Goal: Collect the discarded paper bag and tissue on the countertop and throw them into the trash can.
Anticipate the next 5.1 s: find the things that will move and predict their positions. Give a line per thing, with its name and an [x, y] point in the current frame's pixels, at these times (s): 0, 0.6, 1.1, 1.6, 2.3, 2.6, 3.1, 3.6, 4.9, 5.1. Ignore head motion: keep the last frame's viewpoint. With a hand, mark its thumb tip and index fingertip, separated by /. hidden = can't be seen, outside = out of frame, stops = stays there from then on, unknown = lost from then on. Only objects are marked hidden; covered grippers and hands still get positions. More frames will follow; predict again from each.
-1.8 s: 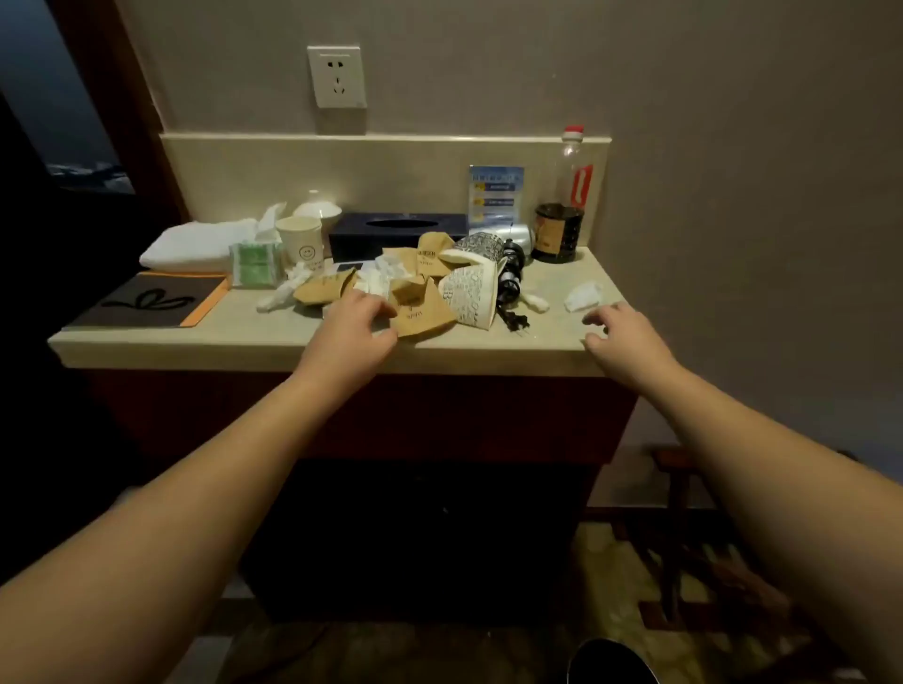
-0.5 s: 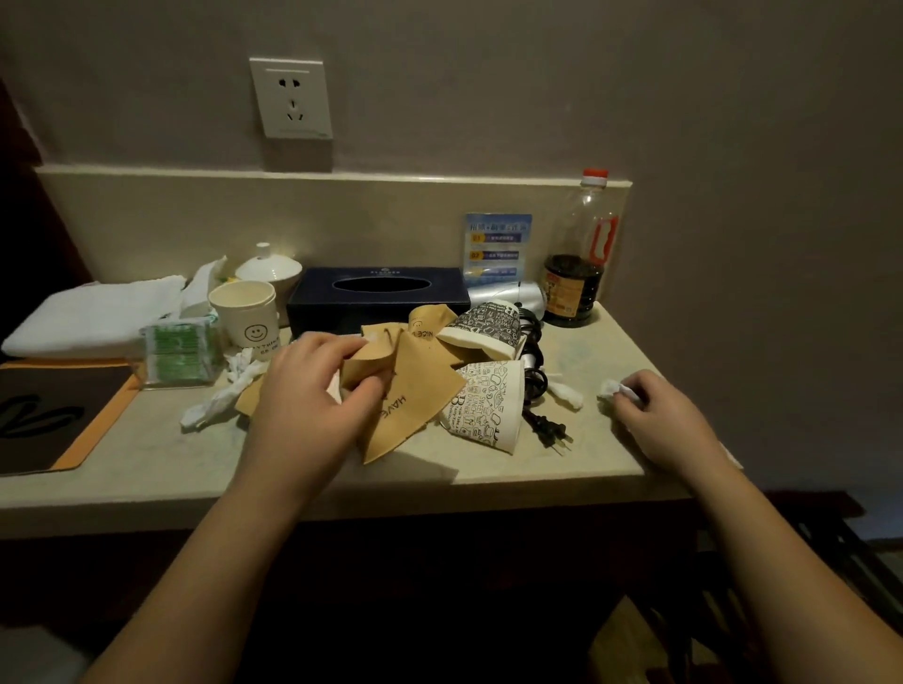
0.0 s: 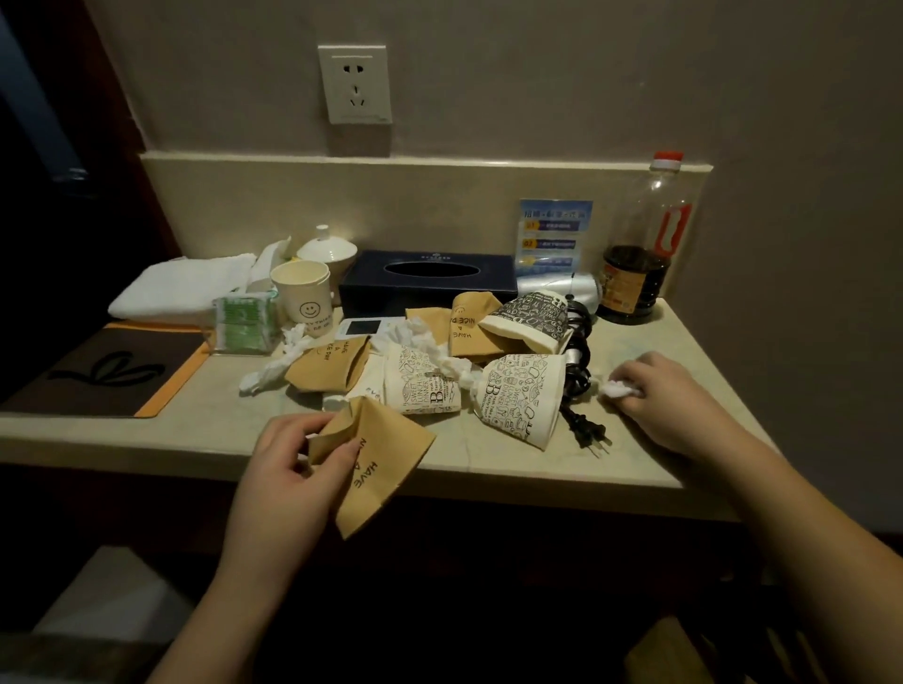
crushed brown paper cup: [375, 456] [446, 406] [452, 397] [466, 401] [436, 358] [390, 304] [633, 583] outside outside outside
small crumpled white tissue: [617, 388] [549, 281] [537, 296] [505, 290] [528, 268] [581, 266] [822, 560] outside outside outside
black patterned paper cup: [528, 320] [528, 320] [520, 330] [486, 330] [498, 304] [537, 294] [736, 548] outside outside hidden
white doodle-print paper cup: [419, 382] hidden hidden [394, 350] [373, 310] [323, 255] [699, 520] outside outside hidden
left hand: [355, 439]/[348, 413] [430, 377]/[409, 357] [435, 373]/[416, 356] [446, 376]/[432, 353] [418, 340]/[417, 324] [371, 281]/[368, 259] [594, 550]/[600, 496] outside outside outside
right hand: [599, 392]/[601, 384] [537, 292]/[535, 281] [528, 308]/[529, 294] [497, 301]/[496, 291] [507, 274]/[517, 262] [556, 268]/[565, 259] [793, 567]/[817, 554] outside outside outside

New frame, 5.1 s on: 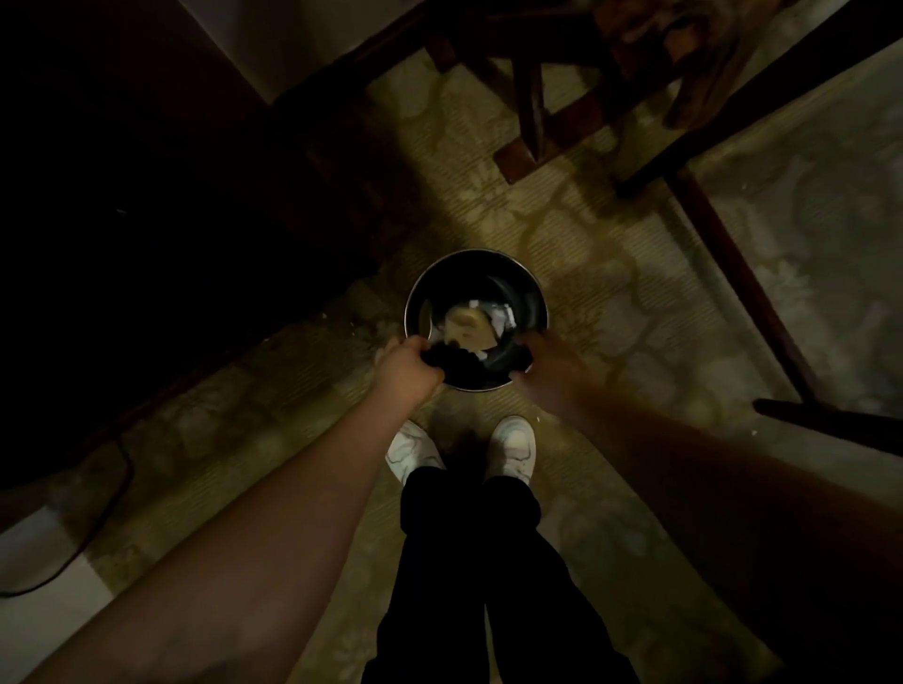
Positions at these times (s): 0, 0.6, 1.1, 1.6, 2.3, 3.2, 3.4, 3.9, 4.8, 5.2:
left hand: [439, 367]/[427, 341] [229, 442]/[234, 397] unknown
right hand: [516, 366]/[515, 340] [513, 426]/[513, 413] unknown

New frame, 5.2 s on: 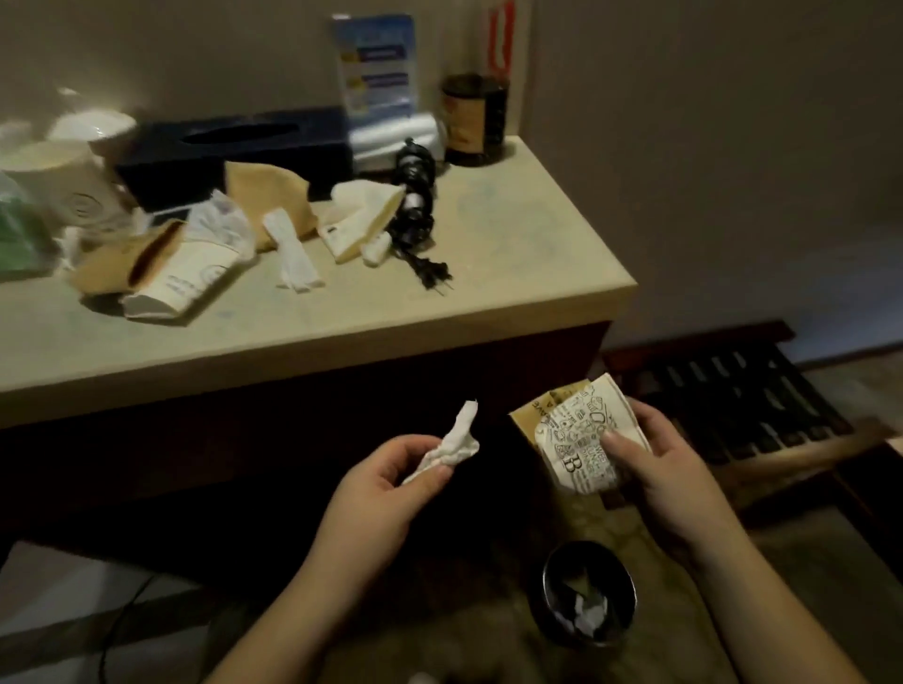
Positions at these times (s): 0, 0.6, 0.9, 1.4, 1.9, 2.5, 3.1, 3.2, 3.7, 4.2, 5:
white doodle-print paper cup: [588, 434] [725, 574] [687, 608] [610, 615] [603, 599] [576, 616] [576, 616] [576, 616] hidden hidden hidden
long twisted white tissue: [450, 444] [635, 544] [622, 569] [580, 592] [589, 579] hidden hidden hidden hidden hidden hidden
flattened brown paper cup: [542, 409] [696, 545] [699, 576] [621, 592] [603, 579] hidden hidden hidden hidden hidden hidden
crushed white paper cup: [358, 216] [358, 216] [358, 216] [358, 216] [358, 216] [358, 216] [358, 216] [358, 216] [358, 216] [358, 216] [329, 151]
white tissue strip: [291, 251] [291, 251] [291, 251] [291, 251] [291, 251] [291, 251] [291, 251] [291, 251] [291, 251] [291, 251] [214, 203]
left hand: [448, 470]/[456, 447] [643, 556]/[641, 550] [636, 580]/[625, 580] [589, 595]/[580, 594] [591, 590]/[581, 585] [615, 572]/[606, 569] [568, 493]/[553, 473] [532, 491]/[521, 472] [268, 445]/[278, 439] [273, 256]/[271, 239] [221, 222]/[218, 189]
right hand: [605, 438]/[605, 399] [749, 573]/[755, 544] [704, 600]/[708, 574] [622, 608]/[625, 586] [606, 592]/[613, 575] [661, 579]/[664, 584] [632, 488]/[616, 469] [610, 482]/[592, 463] [440, 430]/[428, 430] [334, 194]/[344, 168] [326, 140]/[348, 131]

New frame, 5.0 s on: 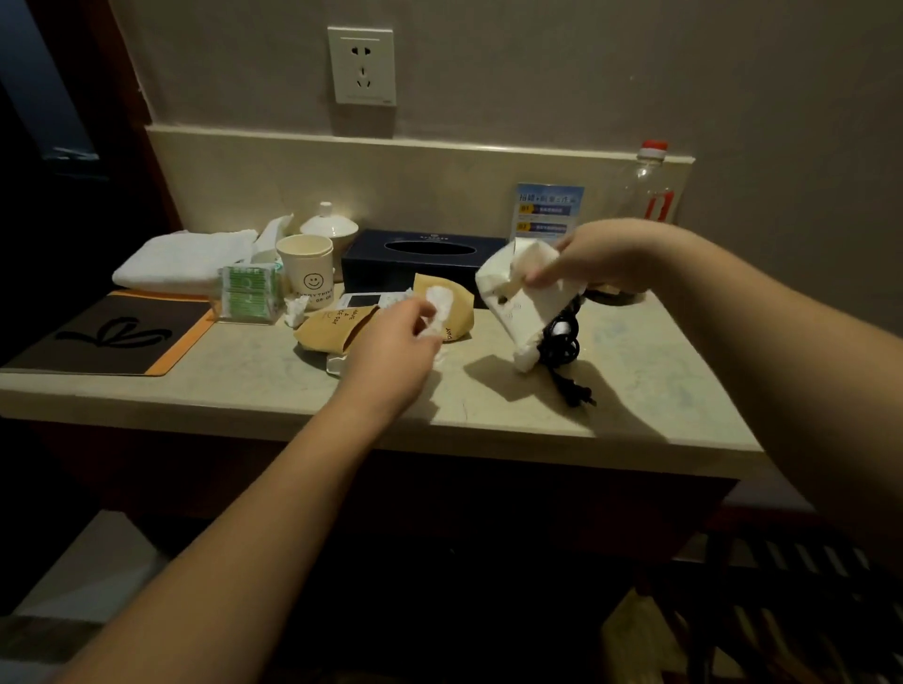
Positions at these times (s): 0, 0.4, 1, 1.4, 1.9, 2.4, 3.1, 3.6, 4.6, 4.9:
crushed brown paper cup: [450, 306] [450, 306] [450, 306] [434, 301] [415, 296] [417, 296] [449, 269] [498, 228] [479, 278] [453, 273]
brown paper cup with lettering: [333, 329] [333, 329] [333, 329] [333, 329] [353, 325] [348, 333] [340, 308] [376, 281] [407, 343] [396, 346]
crushed white paper cup: [522, 286] [502, 374] [475, 362] [453, 300] [457, 313] [457, 321] [477, 302] [517, 272] [495, 323] [469, 318]
flattened white smiley paper cup: [339, 364] [339, 364] [339, 364] [339, 364] [339, 364] [339, 364] [339, 364] [339, 364] [374, 368] [362, 370]
white tissue strip: [436, 310] [359, 342] [295, 364] [315, 339] [315, 331] [308, 327] [303, 309] [330, 287] [379, 329] [365, 324]
large crumpled white tissue: [403, 312] [403, 312] [403, 312] [403, 312] [403, 312] [409, 314] [427, 304] [458, 260] [443, 308] [417, 304]
left hand: [435, 324]/[436, 299] [363, 328]/[371, 323] [303, 327]/[306, 327] [331, 324]/[317, 319] [330, 328]/[302, 319] [324, 334]/[292, 327] [318, 309]/[303, 315] [350, 293]/[348, 284] [389, 328]/[369, 330] [370, 325]/[321, 287]
right hand: [525, 280]/[534, 272] [491, 365]/[512, 347] [470, 347]/[461, 328] [458, 297]/[452, 271] [457, 310]/[459, 287] [447, 317]/[461, 294] [473, 298]/[481, 279] [511, 277]/[516, 251] [492, 323]/[499, 302] [466, 318]/[476, 294]

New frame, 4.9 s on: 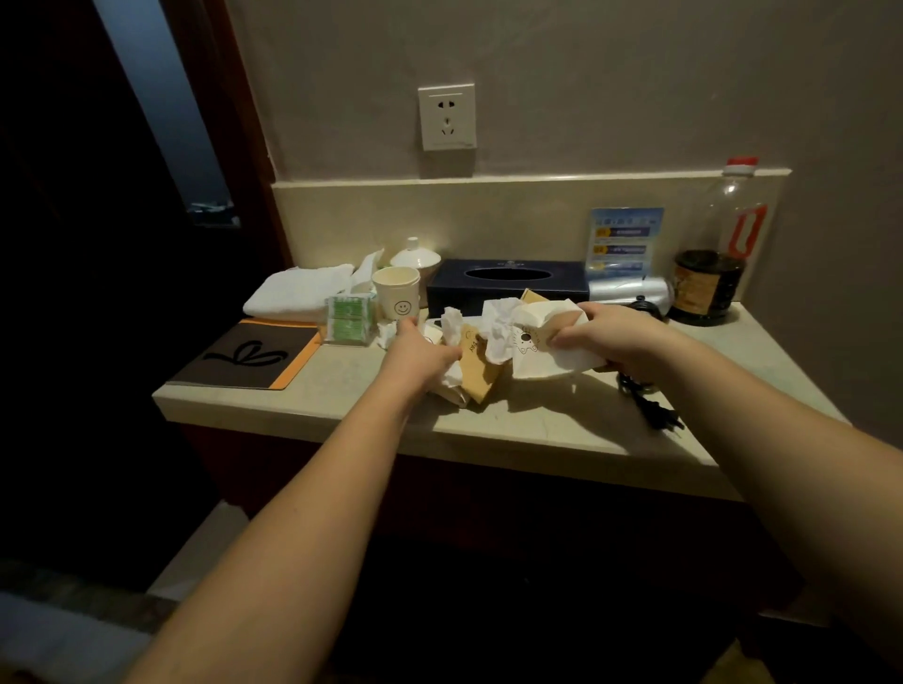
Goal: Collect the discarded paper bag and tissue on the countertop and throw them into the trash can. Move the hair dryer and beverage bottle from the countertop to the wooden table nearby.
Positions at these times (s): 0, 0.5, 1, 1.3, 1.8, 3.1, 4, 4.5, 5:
crushed brown paper cup: [533, 298] [514, 300] [548, 290] [660, 296] outside outside outside outside hidden
brown paper cup with lettering: [478, 367] [440, 353] [449, 338] [537, 359] outside outside outside outside hidden
crushed white paper cup: [549, 340] [532, 344] [564, 337] [668, 363] outside outside outside outside hidden
flattened white smiley paper cup: [447, 388] [414, 374] [412, 357] [477, 392] outside outside hidden hidden hidden
white tissue strip: [450, 346] [410, 333] [409, 319] [472, 329] [846, 676] outside hidden hidden hidden
large crumpled white tissue: [499, 327] [471, 330] [509, 321] [650, 339] outside outside hidden hidden hidden
small white tissue scrap: [387, 334] [384, 318] [381, 299] [434, 305] [794, 598] outside hidden hidden hidden
left hand: [455, 347]/[411, 313] [422, 349]/[401, 334] [430, 328]/[414, 320] [492, 343]/[479, 314] outside/[862, 650] outside outside outside [718, 548]/[722, 555]
right hand: [546, 340]/[555, 317] [530, 344]/[535, 319] [561, 336]/[565, 312] [667, 369]/[670, 332] outside outside outside outside outside

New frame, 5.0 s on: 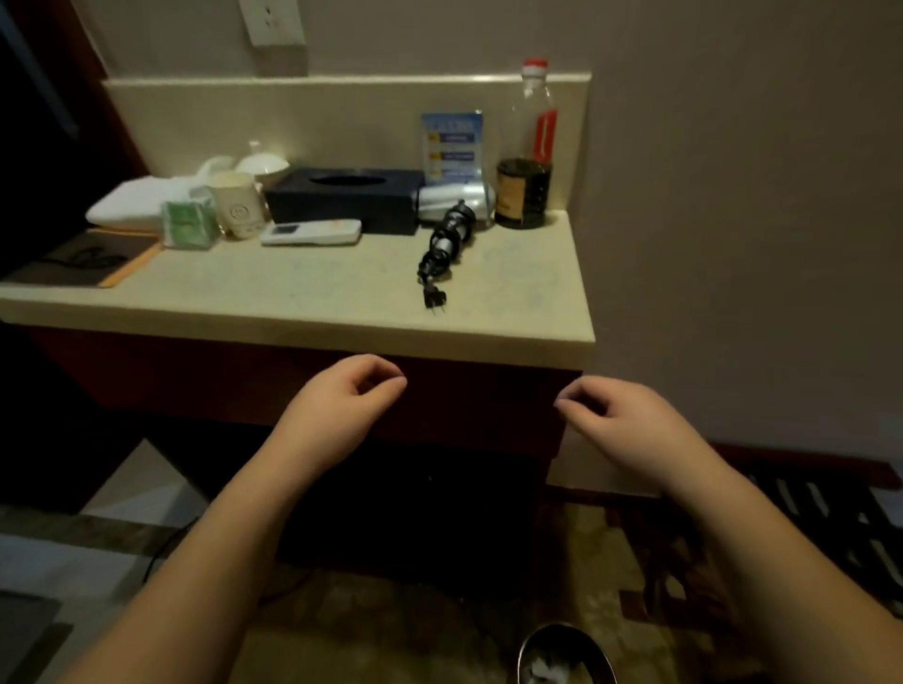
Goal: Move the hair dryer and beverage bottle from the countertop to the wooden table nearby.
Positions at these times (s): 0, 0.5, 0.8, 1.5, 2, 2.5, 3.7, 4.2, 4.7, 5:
silver hair dryer with black cord: [454, 212] [454, 212] [453, 202] [453, 203] [459, 94] [615, 200] outside outside outside outside
red-capped bottle of dark liquid: [526, 151] [526, 151] [526, 151] [527, 159] [596, 85] [776, 287] outside outside outside outside
left hand: [404, 377]/[406, 381] [446, 198]/[442, 204] [470, 215]/[451, 215] [471, 232]/[459, 237] [469, 146]/[464, 145] [600, 279]/[608, 261] outside outside outside outside
right hand: [557, 399]/[550, 408] [535, 200]/[530, 212] [534, 156]/[550, 152] [531, 119]/[531, 132] [620, 43]/[607, 51] [847, 265]/[815, 277] outside outside outside outside

